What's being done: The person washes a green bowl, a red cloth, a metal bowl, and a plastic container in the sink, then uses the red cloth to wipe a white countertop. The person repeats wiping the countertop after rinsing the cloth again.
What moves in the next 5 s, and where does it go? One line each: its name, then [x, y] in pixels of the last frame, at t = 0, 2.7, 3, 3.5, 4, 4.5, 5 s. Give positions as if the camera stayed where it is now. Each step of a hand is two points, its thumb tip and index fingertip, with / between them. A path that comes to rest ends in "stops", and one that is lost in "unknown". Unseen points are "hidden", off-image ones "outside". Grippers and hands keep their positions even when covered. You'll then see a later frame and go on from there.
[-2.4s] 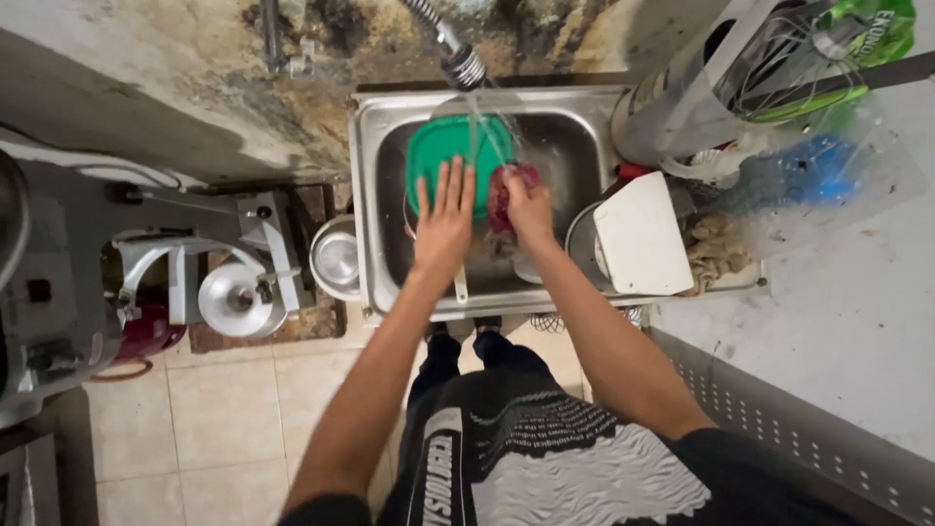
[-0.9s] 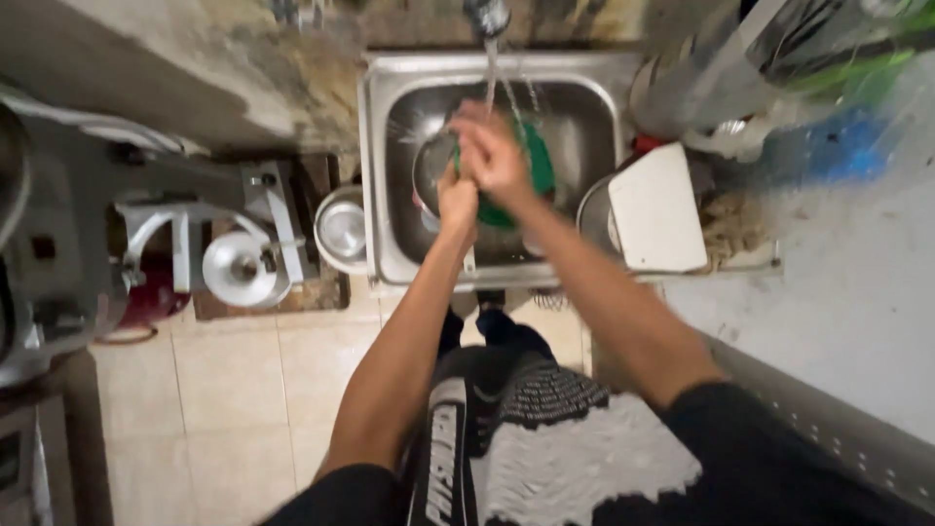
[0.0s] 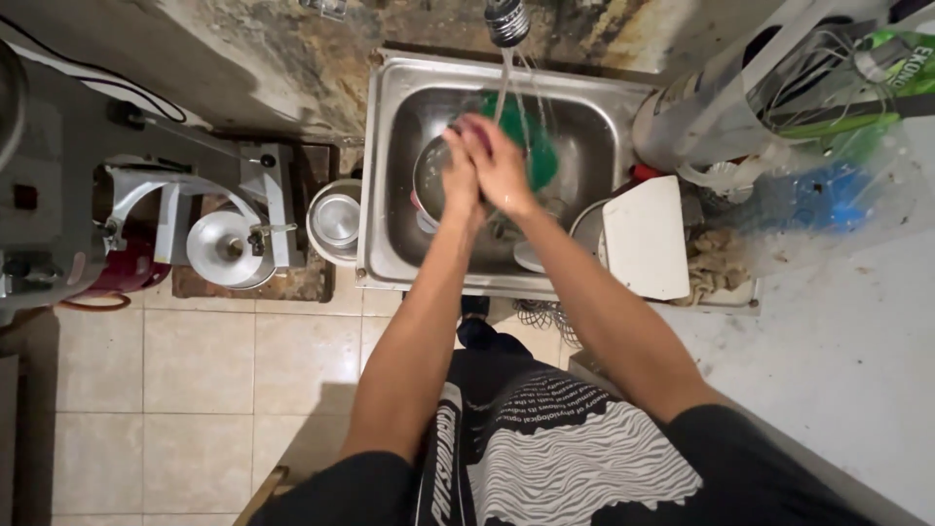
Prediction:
green plastic lid: [522, 143] outside hidden hidden hidden hidden hidden
red cloth: [473, 134] hidden [452, 192] [505, 155] [478, 169] [481, 141] [470, 163]
white plastic spatula: [461, 260] [461, 260] [461, 260] [454, 200] [475, 213] [467, 195] [427, 209]
left hand: [450, 126]/[480, 148] [235, 493]/outside [375, 266]/[318, 243] [460, 215]/[442, 220] [481, 212]/[478, 201] [471, 202]/[469, 194] [430, 223]/[429, 224]

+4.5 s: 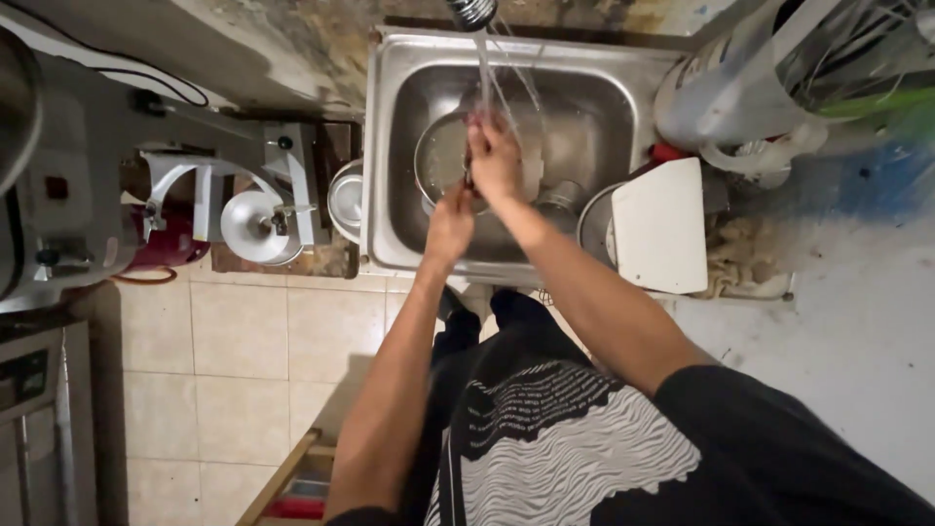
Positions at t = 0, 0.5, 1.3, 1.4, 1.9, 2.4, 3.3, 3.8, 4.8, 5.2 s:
red cloth: [482, 129] [475, 149] [458, 141] [463, 125] [478, 124] [480, 158] [455, 134] [508, 145] [482, 155] [481, 151]
white plastic spatula: [466, 187] [427, 200] [454, 197] [459, 195] [461, 187] [484, 135] [468, 186] [467, 165] [464, 138] [490, 207]
left hand: [470, 193]/[470, 184] [430, 215]/[431, 215] [460, 176]/[470, 169] [461, 176]/[475, 172] [468, 177]/[477, 168] [475, 168]/[477, 170] [471, 178]/[476, 170] [456, 191]/[467, 149] [463, 157]/[467, 163] [476, 172]/[470, 170]
right hand: [465, 137]/[470, 123] [459, 160]/[459, 141] [454, 136]/[463, 123] [458, 134]/[463, 114] [460, 100]/[465, 108] [461, 147]/[477, 145] [462, 122]/[455, 110] [494, 83]/[496, 114] [464, 138]/[476, 154] [481, 168]/[486, 138]

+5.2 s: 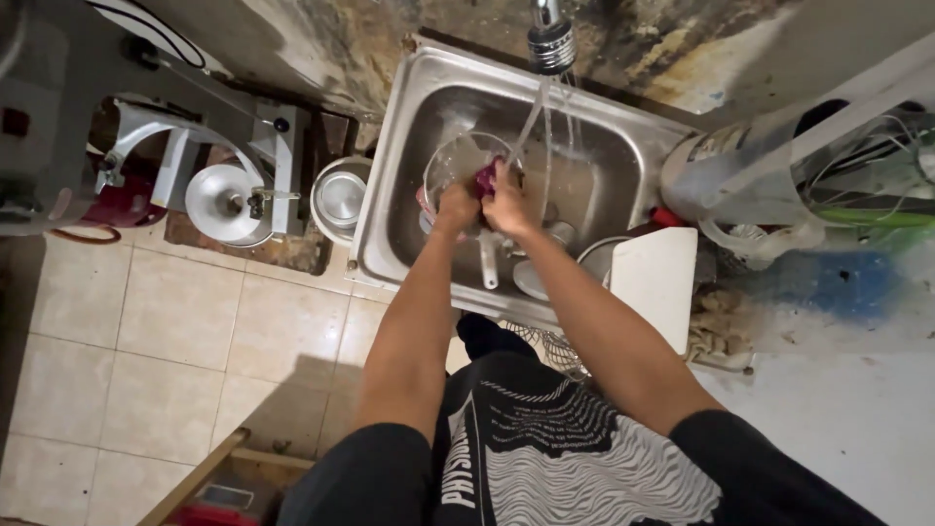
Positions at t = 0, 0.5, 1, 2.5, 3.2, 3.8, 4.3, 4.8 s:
red cloth: [488, 178] [509, 149] [500, 146] [506, 153] [491, 182] [483, 163] [464, 280] [464, 280]
white plastic spatula: [485, 234] [488, 248] [491, 184] [478, 204] [455, 211] [380, 250] [271, 381] outside
left hand: [477, 197]/[471, 193] [494, 159]/[499, 186] [490, 127]/[488, 147] [467, 201]/[483, 240] [453, 220]/[453, 218] [396, 267]/[391, 258] [309, 394]/[299, 382] outside
right hand: [485, 195]/[495, 167] [499, 152]/[522, 136] [483, 144]/[484, 161] [521, 135]/[514, 129] [491, 134]/[494, 152] [488, 136]/[499, 128] [339, 293]/[341, 284] outside

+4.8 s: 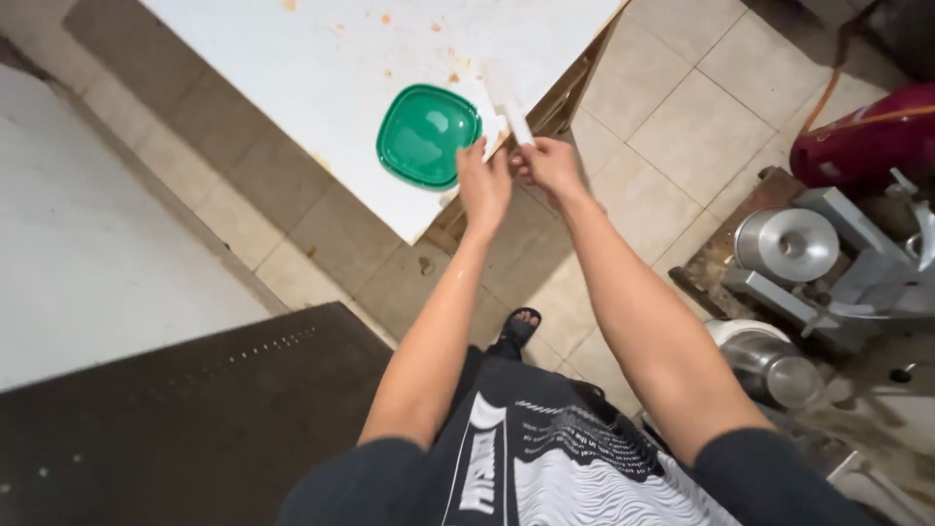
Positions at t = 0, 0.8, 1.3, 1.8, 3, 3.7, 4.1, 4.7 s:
left hand: [502, 150]/[487, 136] [777, 487]/[789, 479] [788, 503]/[783, 480] outside outside outside outside outside
right hand: [523, 143]/[520, 142] outside outside/[735, 523] outside outside outside outside outside

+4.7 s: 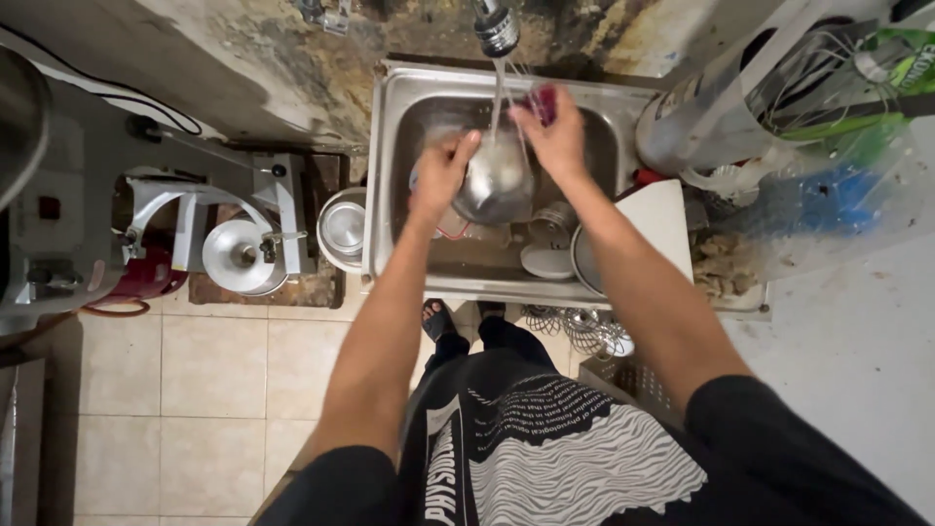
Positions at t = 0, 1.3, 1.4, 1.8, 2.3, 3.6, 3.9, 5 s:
red cloth: [544, 105] [504, 175] [509, 171] [514, 163] [489, 188] outside outside [496, 139]
steel mixing bowl: [494, 178] [493, 148] [486, 142] [436, 184] [420, 202] outside outside hidden
left hand: [474, 135]/[475, 158] [477, 165]/[481, 172] [485, 168]/[487, 178] [385, 188]/[394, 187] [359, 225]/[383, 233] outside outside [509, 149]/[501, 134]
right hand: [509, 114]/[531, 94] [480, 166]/[499, 163] [484, 160]/[511, 153] [505, 130]/[508, 143] [472, 174]/[476, 184] outside outside [474, 167]/[467, 151]

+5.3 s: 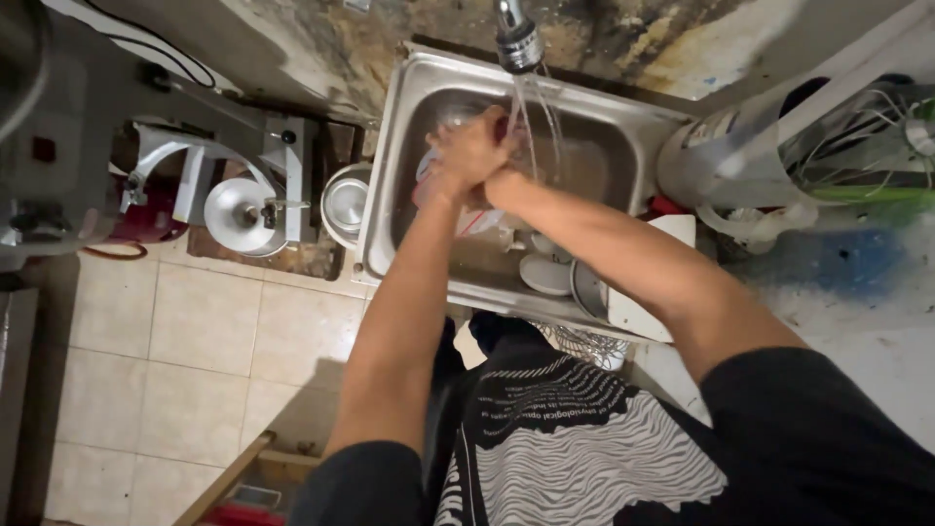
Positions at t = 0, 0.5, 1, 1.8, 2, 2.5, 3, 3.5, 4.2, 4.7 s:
red cloth: [504, 129] [506, 189] [525, 152] [517, 157] [494, 187] [494, 183] hidden hidden [62, 467] outside
left hand: [521, 133]/[512, 126] [519, 151]/[520, 150] [517, 142]/[509, 144] [499, 161]/[496, 152] [466, 156]/[472, 153] [424, 33]/outside [555, 149]/[565, 160] [544, 95]/[548, 111] [25, 491]/[37, 477] outside
right hand: [453, 183]/[452, 181] [498, 130]/[495, 127] [510, 133]/[519, 134] [482, 144]/[508, 136] [491, 137]/[501, 153] [509, 163]/[496, 158] [527, 125]/[532, 120] [472, 132]/[472, 137] [58, 438]/[37, 438] outside

